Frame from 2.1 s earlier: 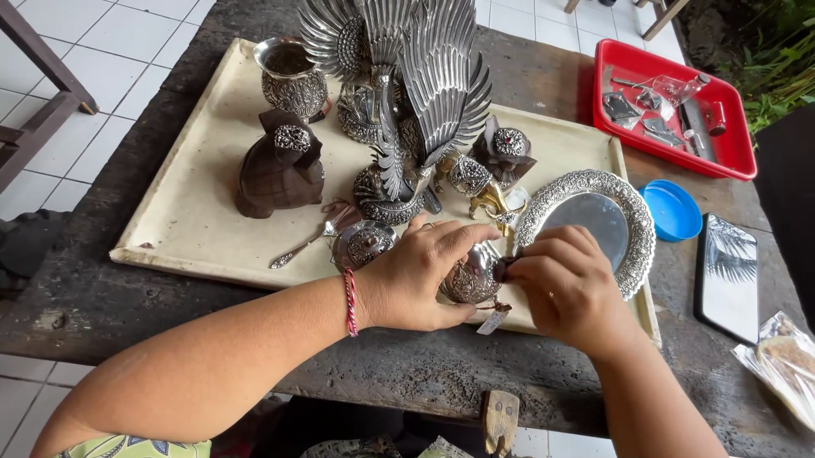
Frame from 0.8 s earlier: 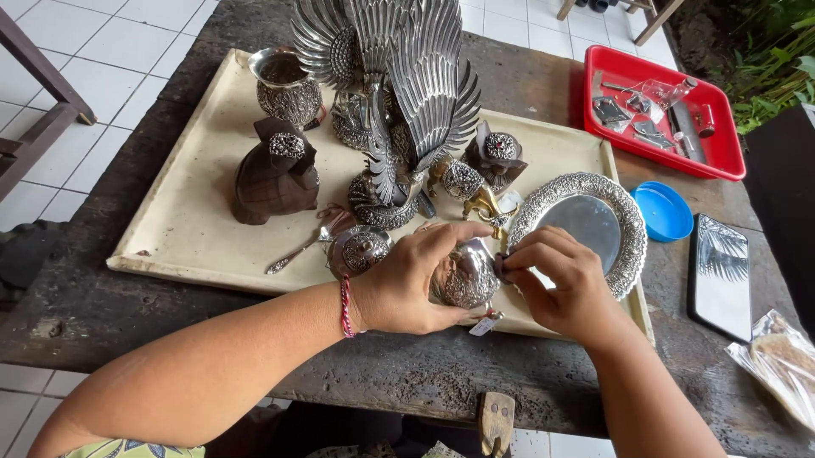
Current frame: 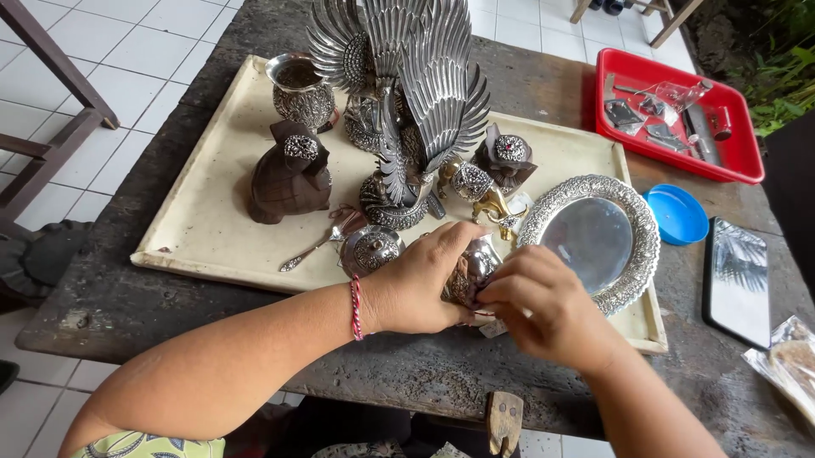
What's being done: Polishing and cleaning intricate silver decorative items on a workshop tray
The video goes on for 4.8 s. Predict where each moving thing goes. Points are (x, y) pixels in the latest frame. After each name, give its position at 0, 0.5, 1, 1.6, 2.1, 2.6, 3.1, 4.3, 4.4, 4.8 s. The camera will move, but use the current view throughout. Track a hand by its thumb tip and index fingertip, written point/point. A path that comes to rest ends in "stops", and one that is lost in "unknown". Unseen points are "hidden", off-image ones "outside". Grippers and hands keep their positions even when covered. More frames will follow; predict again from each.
small ornate silver pot: (471, 274) (484, 279) (479, 271) (480, 255) (474, 253) (478, 260) (481, 264) (477, 272) stops
small dark polishing pad: (481, 295) (506, 273) (484, 286) (502, 277) (487, 273) (506, 255) (493, 271) (496, 279) (496, 280) (504, 271)
left hand: (477, 323)/(490, 234) (490, 328)/(491, 246) (501, 333)/(489, 224) (505, 305)/(484, 211) (481, 302)/(473, 213) (481, 300)/(479, 219) (481, 303)/(485, 227) (495, 324)/(458, 276) (495, 316)/(470, 270) (490, 316)/(468, 275)
right hand: (486, 298)/(486, 304) (510, 278)/(506, 281) (505, 292)/(489, 286) (511, 280)/(502, 290) (502, 267)/(486, 280) (511, 257)/(507, 258) (502, 276)/(494, 278) (501, 315)/(484, 300) (514, 284)/(503, 284) (510, 272)/(508, 276)

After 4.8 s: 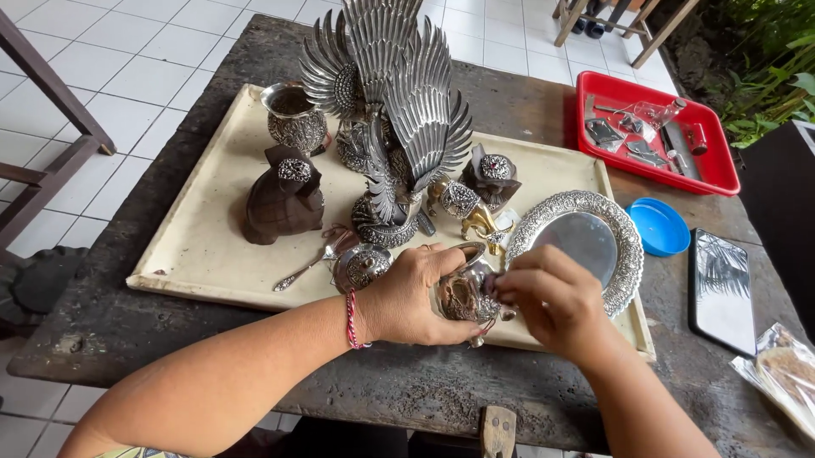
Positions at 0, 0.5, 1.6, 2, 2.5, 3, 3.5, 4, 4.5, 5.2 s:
left hand: (480, 329)/(458, 289) (481, 328)/(456, 288) (483, 324)/(455, 286) (485, 328)/(462, 278) (483, 328)/(461, 279) (482, 320)/(464, 276) (482, 322)/(465, 277) (484, 332)/(463, 274) (484, 320)/(463, 275) (483, 319)/(473, 271)
right hand: (498, 286)/(496, 290) (494, 295)/(490, 298) (504, 290)/(503, 289) (495, 294)/(492, 292) (483, 308)/(479, 311) (504, 287)/(498, 283) (502, 293)/(496, 286) (485, 311)/(480, 304) (501, 286)/(498, 285) (504, 298)/(494, 291)

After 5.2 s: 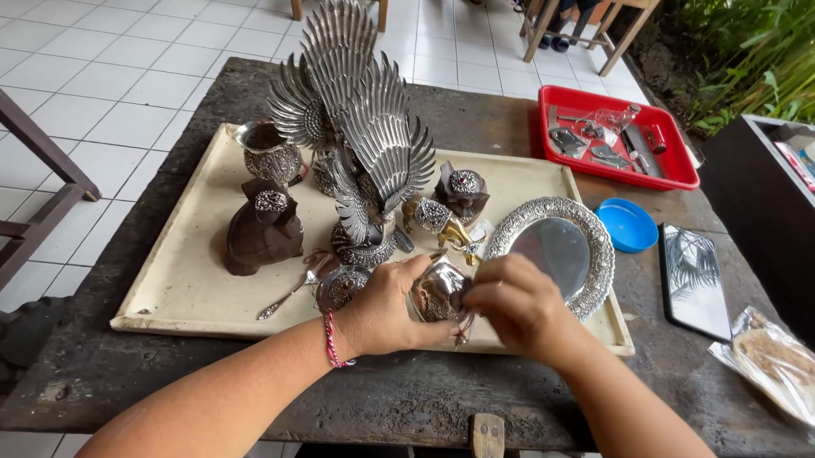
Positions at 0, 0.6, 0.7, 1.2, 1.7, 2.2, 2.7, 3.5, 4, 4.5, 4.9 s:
left hand: (461, 328)/(448, 283) (464, 341)/(436, 292) (460, 335)/(441, 289) (462, 330)/(434, 292) (461, 339)/(447, 283) (464, 336)/(435, 296) (462, 335)/(426, 298) (464, 335)/(437, 298) (460, 342)/(432, 296) (462, 332)/(437, 290) (463, 334)/(439, 290)
right hand: (476, 306)/(467, 300) (464, 318)/(455, 314) (467, 315)/(458, 315) (482, 292)/(478, 285) (475, 328)/(455, 319) (475, 313)/(460, 308) (482, 297)/(473, 290) (472, 306)/(473, 297) (465, 327)/(450, 317) (483, 296)/(474, 288) (476, 294)/(475, 291)

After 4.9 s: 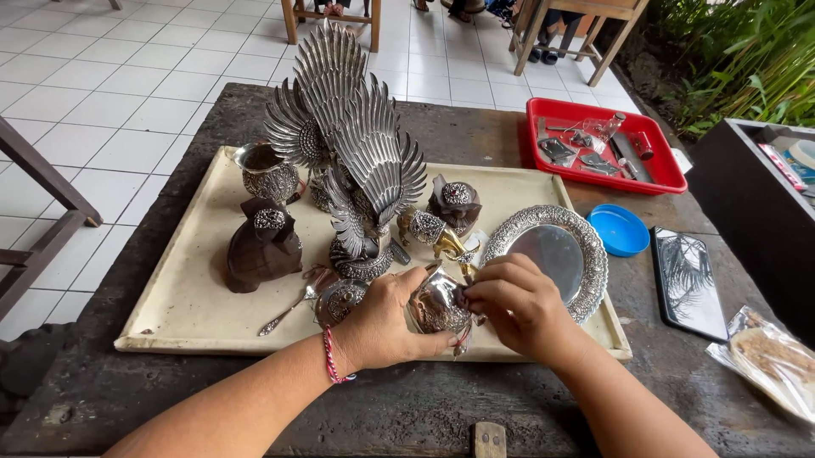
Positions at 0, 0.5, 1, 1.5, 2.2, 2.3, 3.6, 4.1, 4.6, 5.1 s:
small dark polishing pad: (461, 296) (449, 314) (456, 304) (457, 297) (460, 296) (452, 308) (454, 303) (455, 300) (442, 318) (459, 295)
right hand: (469, 301)/(468, 298) (458, 331)/(444, 325) (468, 310)/(460, 306) (469, 303)/(467, 295) (465, 298)/(464, 296) (456, 320)/(455, 319) (459, 306)/(457, 305) (462, 299)/(457, 298) (458, 329)/(445, 319) (463, 293)/(465, 294)

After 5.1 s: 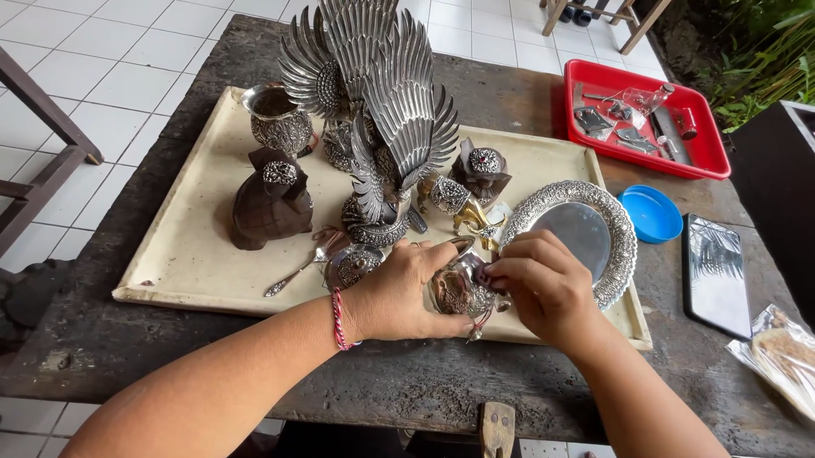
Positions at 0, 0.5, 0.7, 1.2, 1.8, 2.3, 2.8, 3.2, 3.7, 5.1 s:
small dark polishing pad: (483, 275) (469, 297) (486, 278) (476, 289) (485, 280) (479, 285) (461, 300) (463, 300) (483, 279) (461, 304)
left hand: (476, 328)/(453, 280) (475, 331)/(453, 281) (469, 322)/(453, 272) (468, 318)/(457, 268) (466, 335)/(444, 281) (451, 316)/(458, 251) (463, 322)/(459, 254) (464, 323)/(464, 250) (457, 326)/(460, 254) (475, 330)/(456, 266)
right hand: (488, 273)/(489, 273) (472, 303)/(474, 306) (494, 280)/(492, 277) (486, 287)/(479, 293) (497, 287)/(493, 277) (485, 293)/(481, 282) (471, 318)/(459, 305) (466, 302)/(463, 307) (486, 282)/(487, 280) (477, 317)/(463, 308)

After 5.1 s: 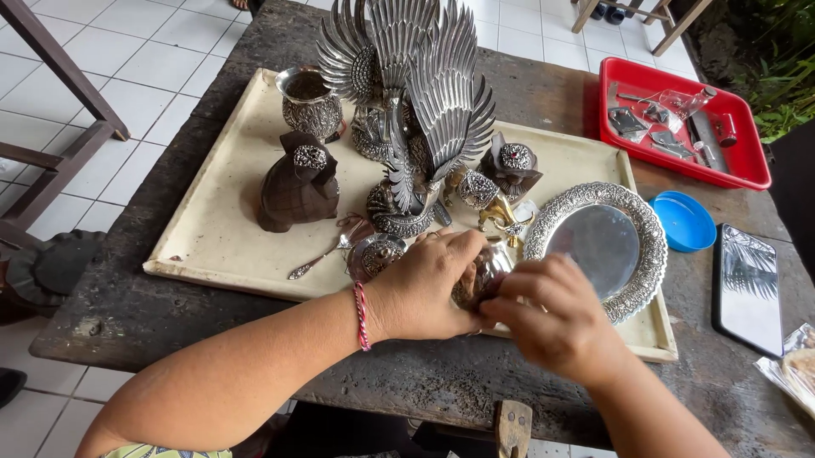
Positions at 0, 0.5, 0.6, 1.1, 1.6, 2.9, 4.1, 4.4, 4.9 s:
small dark polishing pad: (485, 299) (507, 281) (478, 305) (492, 299) (516, 279) (497, 288) (478, 291) (480, 283) (490, 279)
left hand: (496, 327)/(480, 261) (498, 336)/(485, 270) (492, 331)/(491, 272) (498, 330)/(483, 262) (498, 321)/(484, 256) (487, 319)/(481, 250) (469, 300)/(495, 233) (470, 303)/(495, 234) (472, 303)/(493, 226)
right hand: (501, 314)/(486, 303) (517, 290)/(517, 282) (496, 317)/(487, 305) (504, 312)/(497, 301) (517, 280)/(520, 284) (501, 292)/(496, 302) (482, 293)/(490, 300) (478, 289)/(483, 294) (496, 279)/(497, 281)

